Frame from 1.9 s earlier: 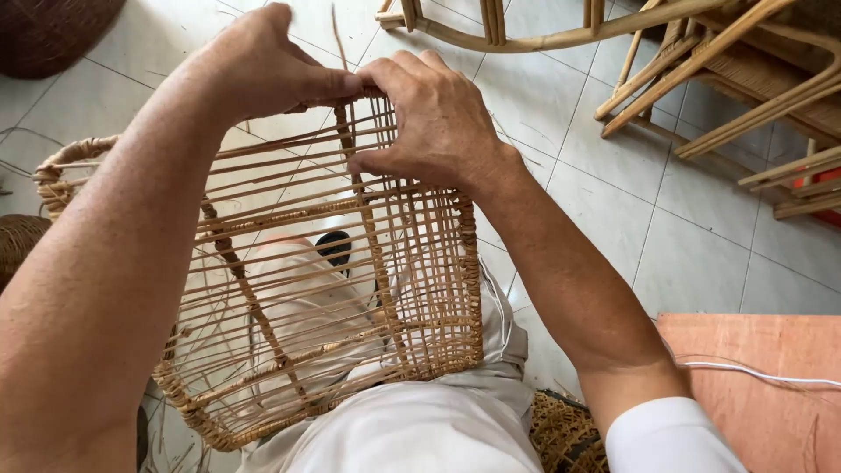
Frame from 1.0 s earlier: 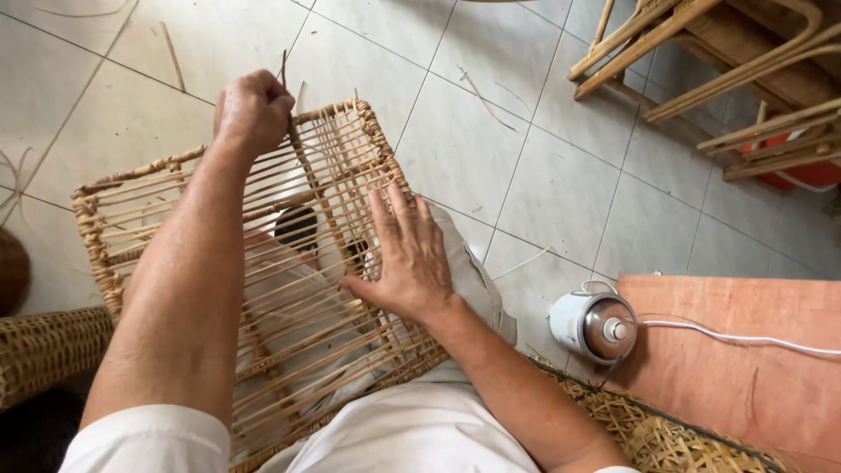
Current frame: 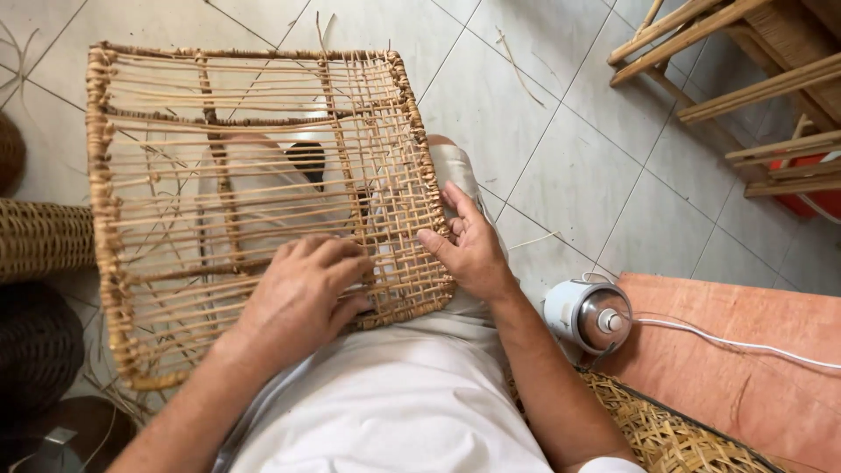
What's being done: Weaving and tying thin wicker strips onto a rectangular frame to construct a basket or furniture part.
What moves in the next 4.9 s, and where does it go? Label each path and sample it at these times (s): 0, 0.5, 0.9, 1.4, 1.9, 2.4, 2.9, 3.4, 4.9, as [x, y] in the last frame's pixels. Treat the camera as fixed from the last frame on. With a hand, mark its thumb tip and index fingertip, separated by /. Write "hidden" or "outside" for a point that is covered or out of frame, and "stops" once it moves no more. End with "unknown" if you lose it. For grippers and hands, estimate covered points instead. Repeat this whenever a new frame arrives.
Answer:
left hand: [365, 306]/[368, 268] [365, 301]/[351, 265] [364, 297]/[354, 261] [365, 299]/[355, 264] [367, 298]/[356, 262] [367, 297]/[356, 263] [367, 295]/[359, 263] [365, 296]/[351, 258] [345, 271]/[345, 256]
right hand: [418, 237]/[448, 182] [375, 278]/[415, 191] [362, 220]/[403, 134] [371, 222]/[403, 137] [354, 171]/[395, 100] [374, 237]/[400, 152] [378, 258]/[394, 169] [396, 229]/[400, 166] [380, 259]/[376, 249]

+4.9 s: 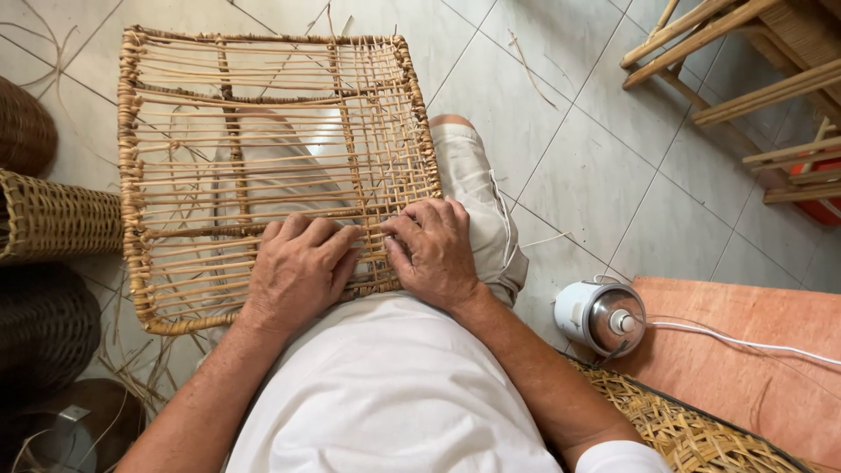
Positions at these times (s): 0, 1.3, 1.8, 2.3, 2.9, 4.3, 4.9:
rectangular woven wicker frame: [279, 176] [274, 171] [275, 172] [281, 161] [258, 100] [254, 116] [254, 118]
left hand: [354, 250]/[354, 235] [356, 266]/[355, 231] [353, 269]/[356, 230] [348, 253]/[351, 227] [352, 196]/[359, 191] [359, 176]/[361, 163] [337, 135]/[338, 131]
right hand: [388, 240]/[385, 230] [378, 259]/[385, 203] [368, 224]/[407, 150] [402, 128]/[419, 107] [444, 136]/[475, 85] [437, 136]/[470, 86] [419, 114]/[439, 76]

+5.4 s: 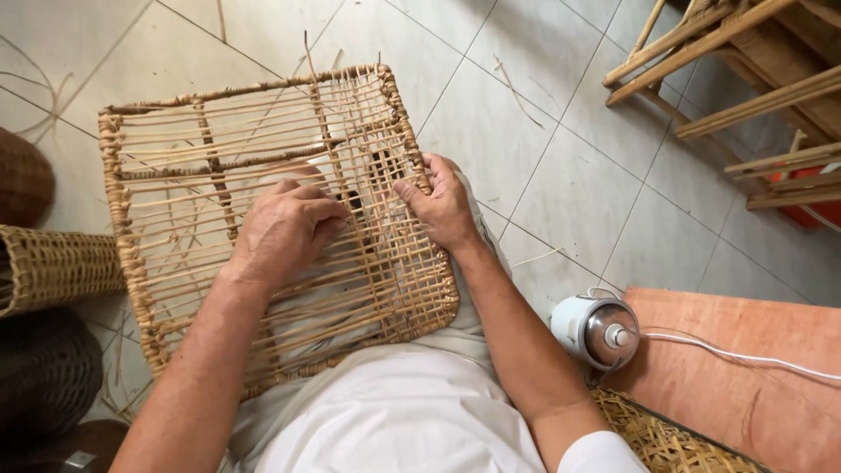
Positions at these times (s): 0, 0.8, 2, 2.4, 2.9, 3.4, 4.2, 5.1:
rectangular woven wicker frame: [279, 230] [290, 218] [291, 225] [291, 228] [296, 231] [301, 231] [302, 218] [260, 281]
left hand: [343, 223]/[343, 219] [356, 215]/[353, 211] [345, 186]/[340, 173] [342, 185]/[341, 172] [343, 186]/[340, 172] [346, 188]/[350, 165] [351, 187]/[366, 157] [399, 4]/outside
right hand: [396, 182]/[407, 158] [400, 178]/[426, 151] [363, 207]/[384, 159] [353, 203]/[356, 158] [329, 139]/[354, 92] [340, 123]/[364, 77] [340, 89]/[368, 49] [350, 168]/[403, 3]

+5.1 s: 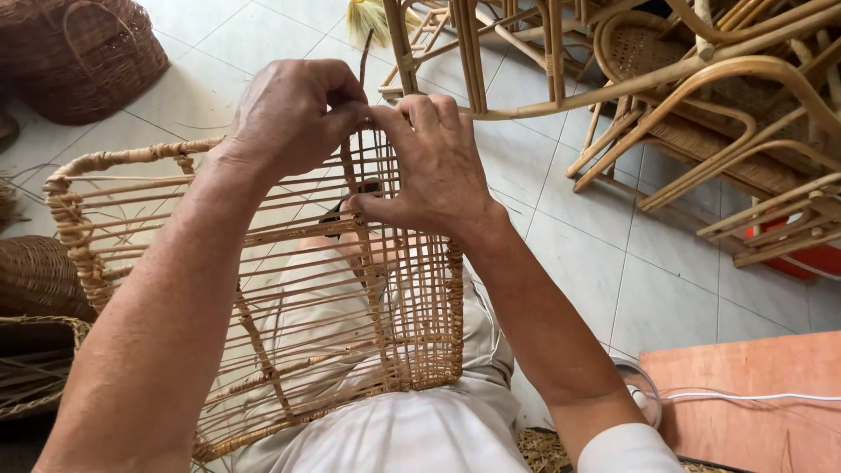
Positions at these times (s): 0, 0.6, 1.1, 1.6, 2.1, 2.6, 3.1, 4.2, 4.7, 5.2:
rectangular woven wicker frame: [289, 282] [281, 274] [280, 276] [269, 280] [269, 272] [273, 267] [271, 263] [263, 268] [262, 291] [267, 292]
left hand: [368, 112]/[355, 109] [353, 88]/[346, 101] [347, 90]/[343, 105] [332, 88]/[332, 96] [328, 87]/[326, 99] [327, 84]/[327, 91] [330, 82]/[330, 90] [327, 86]/[327, 89] [328, 109]/[339, 105] [350, 104]/[353, 109]
right hand: [347, 206]/[369, 110] [362, 230]/[369, 100] [368, 232]/[363, 101] [376, 278]/[444, 183] [375, 239]/[420, 166] [349, 213]/[356, 133] [359, 228]/[364, 155] [352, 294]/[371, 210] [336, 179]/[359, 99] [356, 159]/[373, 115]

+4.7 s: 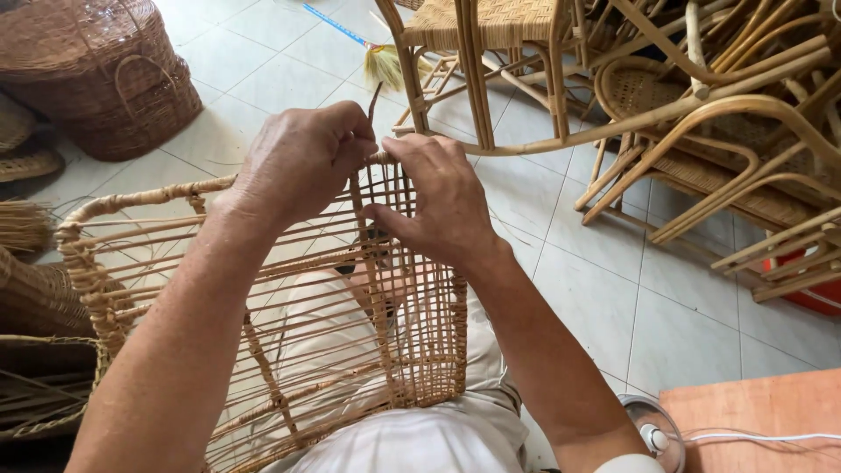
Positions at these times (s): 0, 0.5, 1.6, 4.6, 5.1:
rectangular woven wicker frame: [289, 309] [294, 309] [290, 304] [332, 341] [332, 341]
left hand: [354, 148]/[363, 145] [373, 144]/[376, 149] [369, 150]/[373, 155] unknown
right hand: [359, 208]/[380, 139] [377, 192]/[393, 153] [416, 187]/[396, 147] outside outside

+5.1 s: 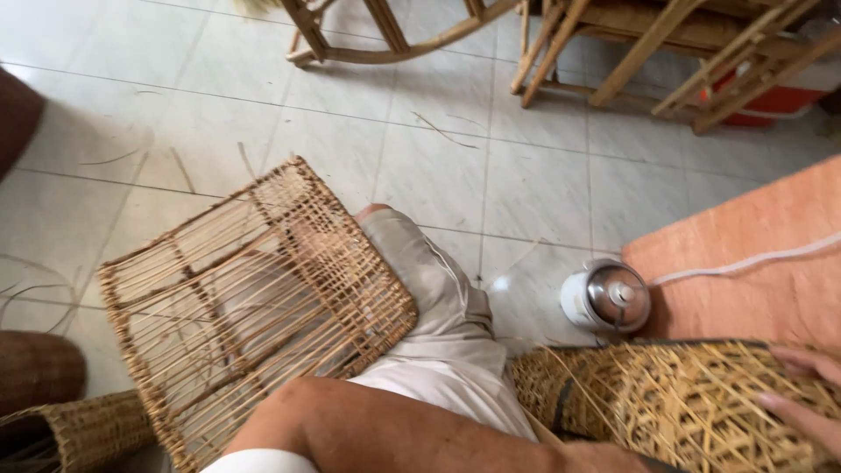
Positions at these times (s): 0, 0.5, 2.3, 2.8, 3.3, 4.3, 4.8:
long thin wicker strip: hidden [688, 424] hidden hidden outside [265, 227] [331, 238]
right hand: [759, 400]/[772, 350] [730, 470]/[720, 459] [595, 465]/[578, 403] [271, 320]/[236, 315] [267, 424]/[222, 369] [533, 134]/[540, 143] [283, 273]/[288, 280]

